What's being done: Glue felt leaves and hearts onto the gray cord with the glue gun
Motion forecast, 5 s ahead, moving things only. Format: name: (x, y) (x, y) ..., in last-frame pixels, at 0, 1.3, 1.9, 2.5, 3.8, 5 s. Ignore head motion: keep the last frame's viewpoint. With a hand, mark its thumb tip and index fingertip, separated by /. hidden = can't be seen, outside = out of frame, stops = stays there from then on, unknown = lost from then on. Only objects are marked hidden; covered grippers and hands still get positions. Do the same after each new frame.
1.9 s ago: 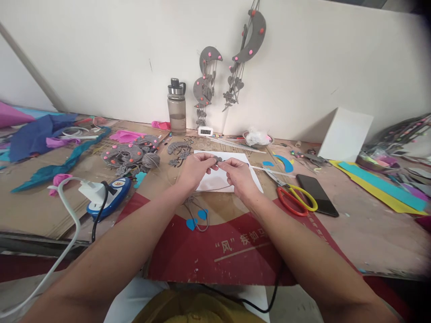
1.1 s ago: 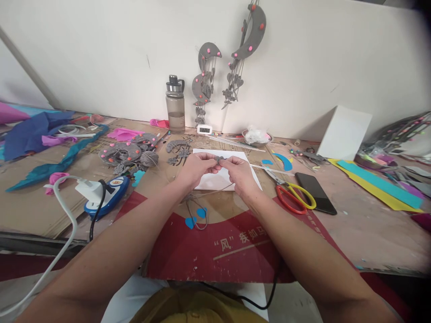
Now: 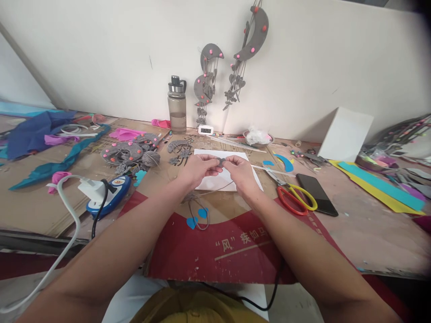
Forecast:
left hand: (222, 162)/(220, 163) (221, 171)/(220, 171) (220, 166)/(219, 167) (220, 169)/(217, 171) (227, 164)/(223, 163) (222, 157)/(220, 161)

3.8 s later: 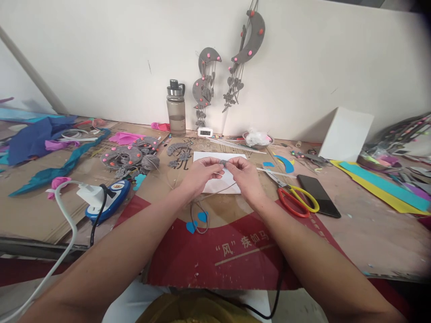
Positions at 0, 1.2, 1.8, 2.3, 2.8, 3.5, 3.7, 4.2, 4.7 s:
blue hot glue gun: hidden hidden hidden (230, 165) (236, 168) (233, 158) (232, 154) (225, 157) (225, 158)
small gray felt cutout: (224, 164) (222, 162) (222, 161) (204, 150) (202, 149) (205, 161) (203, 158) (200, 153) (200, 151)
gray cord: (218, 192) (219, 194) (219, 194) (216, 186) (213, 185) (214, 186) (213, 186) (210, 183) (210, 183)
left hand: (226, 167)/(222, 166) (221, 160)/(219, 164) (222, 163)/(220, 165) (204, 154)/(203, 156) (203, 152)/(200, 157) (208, 164)/(204, 167) (206, 160)/(202, 163) (204, 154)/(199, 158) (204, 153)/(200, 157)
right hand: (227, 163)/(227, 167) (228, 164)/(228, 166) (228, 163)/(228, 166) (235, 159)/(234, 161) (238, 177)/(245, 171) unknown

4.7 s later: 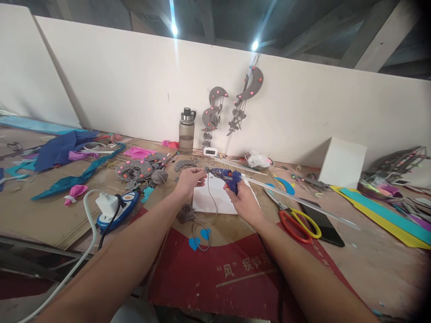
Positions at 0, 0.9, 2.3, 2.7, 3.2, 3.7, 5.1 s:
blue hot glue gun: (229, 177) (230, 177) (230, 177) (231, 177) (230, 177) (239, 178) hidden
small gray felt cutout: (207, 170) (207, 169) (208, 170) (207, 170) (207, 170) (206, 170) (224, 180)
gray cord: (214, 200) (214, 201) (214, 201) (214, 201) (214, 202) (213, 201) (223, 213)
left hand: (211, 171)/(206, 175) (209, 173)/(206, 174) (210, 174)/(206, 175) (209, 174)/(206, 174) (209, 173)/(206, 174) (209, 173)/(205, 174) (222, 182)/(220, 183)
right hand: (228, 188)/(227, 186) (228, 187)/(227, 182) (229, 188)/(228, 185) (229, 188)/(228, 183) (228, 187)/(227, 185) (238, 186)/(238, 192) (230, 183)/(228, 184)

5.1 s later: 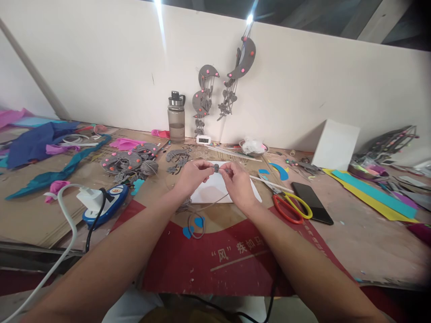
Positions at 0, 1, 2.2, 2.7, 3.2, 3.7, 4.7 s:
small gray felt cutout: (216, 168) (217, 169) (217, 177) (216, 178) (231, 168) (224, 175) (218, 180)
gray cord: (217, 201) (216, 202) (216, 202) (211, 203) (220, 201) (212, 208) (209, 207)
left hand: (214, 170)/(213, 171) (214, 174)/(215, 175) (215, 177)/(214, 180) (215, 179)/(214, 181) (206, 173)/(209, 172) (215, 173)/(216, 175) (214, 184)/(215, 185)
right hand: (223, 170)/(221, 171) (222, 172)/(222, 172) (221, 178)/(219, 178) (220, 178)/(218, 179) (227, 172)/(224, 174) (221, 179)/(219, 180) (220, 182)/(218, 182)

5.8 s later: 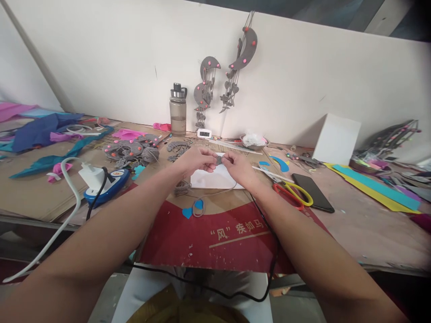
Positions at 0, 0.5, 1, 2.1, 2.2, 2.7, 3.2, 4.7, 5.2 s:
blue hot glue gun: hidden hidden hidden hidden (232, 148) (224, 149) (223, 151) (223, 150) (234, 159)
small gray felt cutout: (219, 160) (216, 158) (208, 148) (205, 153) (205, 153) (201, 151) stops
gray cord: (217, 193) (216, 192) (215, 191) (208, 182) stops
left hand: (220, 162)/(219, 160) (216, 160)/(214, 160) (210, 150)/(205, 150) (207, 154)/(204, 155) (206, 154)/(203, 155) (201, 153)/(199, 154) (203, 153)/(200, 154) (200, 152)/(197, 152) (203, 152)/(201, 153)
right hand: (224, 159)/(222, 164) (222, 161)/(221, 155) (217, 162)/(214, 167) unknown

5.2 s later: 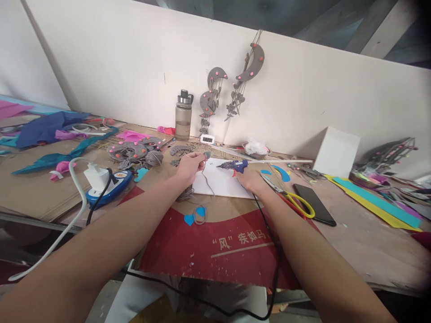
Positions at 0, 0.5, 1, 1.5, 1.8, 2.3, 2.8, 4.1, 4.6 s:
small gray felt cutout: (207, 154) (220, 161) (223, 158) (224, 159) stops
gray cord: (209, 187) (211, 189) (222, 193) stops
left hand: (207, 157)/(205, 159) (217, 161)/(216, 162) (224, 161)/(221, 159) (226, 161)/(224, 162) (225, 161)/(223, 163) (227, 163)/(226, 164) (227, 164)/(226, 163) (223, 162)/(218, 165) (225, 163)/(223, 164)
right hand: (235, 172)/(241, 176) (220, 164)/(226, 163) (224, 162)/(227, 165) (227, 162)/(228, 166) (226, 162)/(228, 167) (227, 161)/(231, 167) (228, 161)/(232, 168) (225, 164)/(227, 170) (228, 163)/(230, 170)

